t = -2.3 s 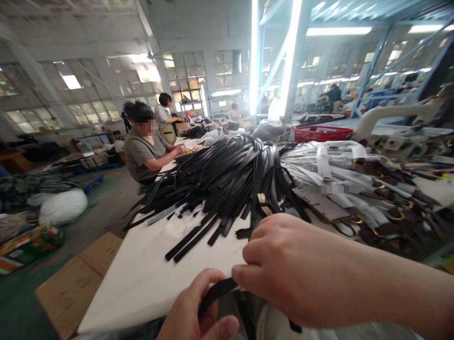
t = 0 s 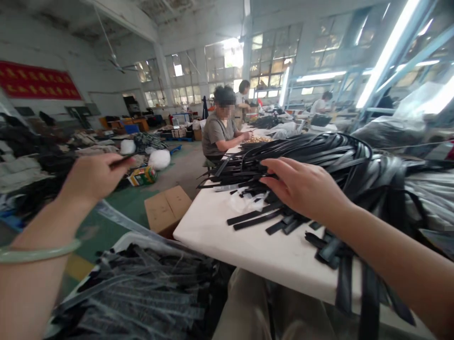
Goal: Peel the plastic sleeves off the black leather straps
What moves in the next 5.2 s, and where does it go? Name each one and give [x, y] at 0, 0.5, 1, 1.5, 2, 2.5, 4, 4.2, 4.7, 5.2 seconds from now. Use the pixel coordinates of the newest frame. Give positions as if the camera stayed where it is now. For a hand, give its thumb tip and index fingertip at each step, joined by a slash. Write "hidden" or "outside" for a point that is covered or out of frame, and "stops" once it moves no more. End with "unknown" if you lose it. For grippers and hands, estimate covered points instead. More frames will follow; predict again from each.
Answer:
black leather strap: [117, 213] [12, 239] [98, 234] [195, 252] hidden hidden hidden hidden hidden hidden
clear plastic sleeve: [138, 229] [9, 258] [93, 257] [185, 268] hidden hidden hidden hidden hidden hidden
clear plastic sleeve: hidden hidden hidden hidden hidden hidden [281, 182] [289, 185] [290, 211] [290, 207]
left hand: [135, 163]/[129, 165] [43, 153]/[59, 178] [99, 178]/[131, 212] [195, 202]/[214, 239] unknown

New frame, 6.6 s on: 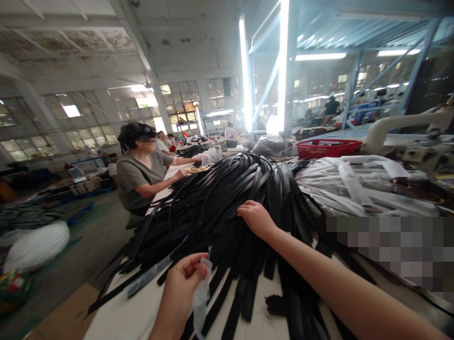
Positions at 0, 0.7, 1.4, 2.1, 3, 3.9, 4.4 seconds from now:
clear plastic sleeve: [201, 297] [210, 304] [210, 310] [207, 315] [202, 316] outside outside
black leather strap: hidden [232, 258] [232, 261] [231, 263] [268, 231] [271, 231] [271, 222]
left hand: [211, 266]/[207, 258] [218, 265]/[217, 264] [219, 269]/[210, 282] [219, 272]/[207, 284] [214, 273]/[203, 282] [225, 281]/[225, 284] [216, 276]/[216, 282]
right hand: [239, 215]/[237, 217] [220, 272]/[223, 266] [221, 277]/[225, 279] [220, 283]/[226, 276] [228, 264]/[237, 262] [234, 276]/[245, 273] [235, 257]/[242, 258]

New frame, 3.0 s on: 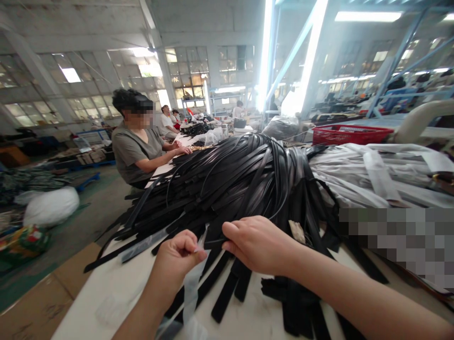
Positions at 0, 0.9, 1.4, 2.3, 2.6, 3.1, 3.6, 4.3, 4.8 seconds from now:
clear plastic sleeve: [191, 295] [190, 321] [201, 324] [188, 306] [181, 325] [177, 313] outside outside outside
black leather strap: [273, 215] [277, 216] [277, 205] [269, 218] [263, 217] [221, 247] [257, 258] [213, 333] outside
left hand: [207, 253]/[195, 261] [218, 261]/[219, 264] [209, 255]/[209, 260] [206, 253]/[204, 272] [218, 273]/[208, 286] [205, 262]/[200, 278] [164, 330]/outside outside outside
right hand: [224, 246]/[234, 244] [230, 258]/[241, 256] [232, 239]/[240, 240] [215, 260]/[208, 234] [216, 273]/[209, 243] [225, 241]/[232, 245] [217, 297]/[227, 297] [224, 330]/[233, 326] [235, 318]/[246, 327]

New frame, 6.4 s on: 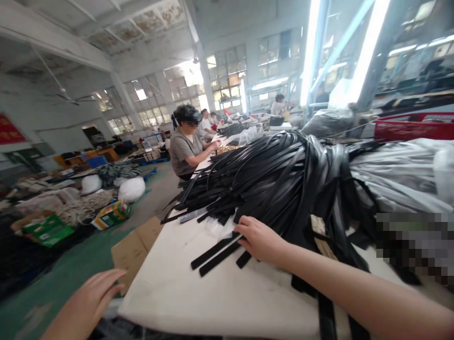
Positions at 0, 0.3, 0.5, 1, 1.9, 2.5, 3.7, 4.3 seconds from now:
clear plastic sleeve: [221, 230] [221, 230] [225, 227] [229, 242] [213, 212] [213, 221] [226, 215] [230, 220]
black leather strap: [221, 256] [221, 256] [221, 256] [223, 255] [227, 253] [243, 233] [269, 211] [268, 220]
left hand: [124, 285]/[131, 279] [211, 235]/[216, 222] [214, 228]/[217, 230] [235, 229]/[224, 219] [219, 202]/[216, 204] [217, 207]/[217, 209] [233, 216]/[228, 223] [236, 218]/[235, 226]
right hand: [240, 242]/[235, 235] [240, 246]/[232, 234] [240, 246]/[235, 235] [241, 247]/[225, 220] [244, 225]/[239, 224] [247, 229]/[244, 232] [257, 211]/[273, 215] [255, 218]/[268, 223]

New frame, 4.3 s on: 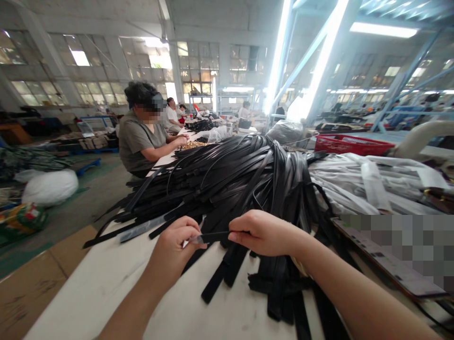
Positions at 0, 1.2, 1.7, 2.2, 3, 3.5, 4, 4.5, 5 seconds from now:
clear plastic sleeve: [196, 242] [212, 256] [162, 287] [94, 329] outside outside outside outside outside
black leather strap: [241, 232] [231, 233] [224, 249] [217, 264] [191, 293] [183, 299] [166, 319] [183, 281] [182, 291]
left hand: [204, 238]/[203, 250] [206, 247]/[209, 263] unknown
right hand: [231, 237]/[247, 243] [227, 238]/[237, 242] unknown

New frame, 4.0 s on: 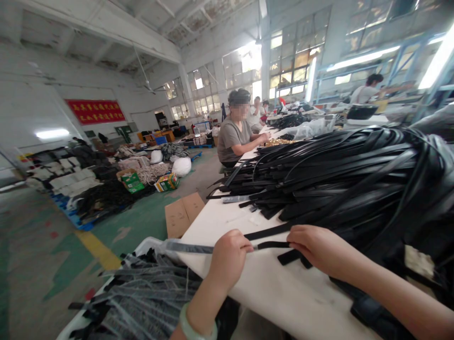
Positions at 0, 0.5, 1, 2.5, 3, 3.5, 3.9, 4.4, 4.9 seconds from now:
clear plastic sleeve: [181, 247] [216, 258] [220, 267] hidden hidden hidden hidden hidden hidden
black leather strap: [252, 247] [266, 232] [265, 238] hidden hidden hidden hidden hidden hidden
clear plastic sleeve: hidden hidden hidden [249, 216] [259, 215] [273, 219] [286, 222] [307, 227] [303, 232]
left hand: [248, 245]/[254, 252] [255, 233]/[259, 240] [259, 235]/[263, 243] [191, 228]/[193, 227] [239, 215]/[237, 219] unknown
right hand: [295, 240]/[298, 251] [300, 230]/[292, 236] [288, 240]/[293, 242] [287, 241]/[275, 224] [285, 243]/[280, 230] [286, 242]/[283, 237] [280, 255]/[269, 218] [296, 203]/[298, 212] [289, 214]/[301, 221]

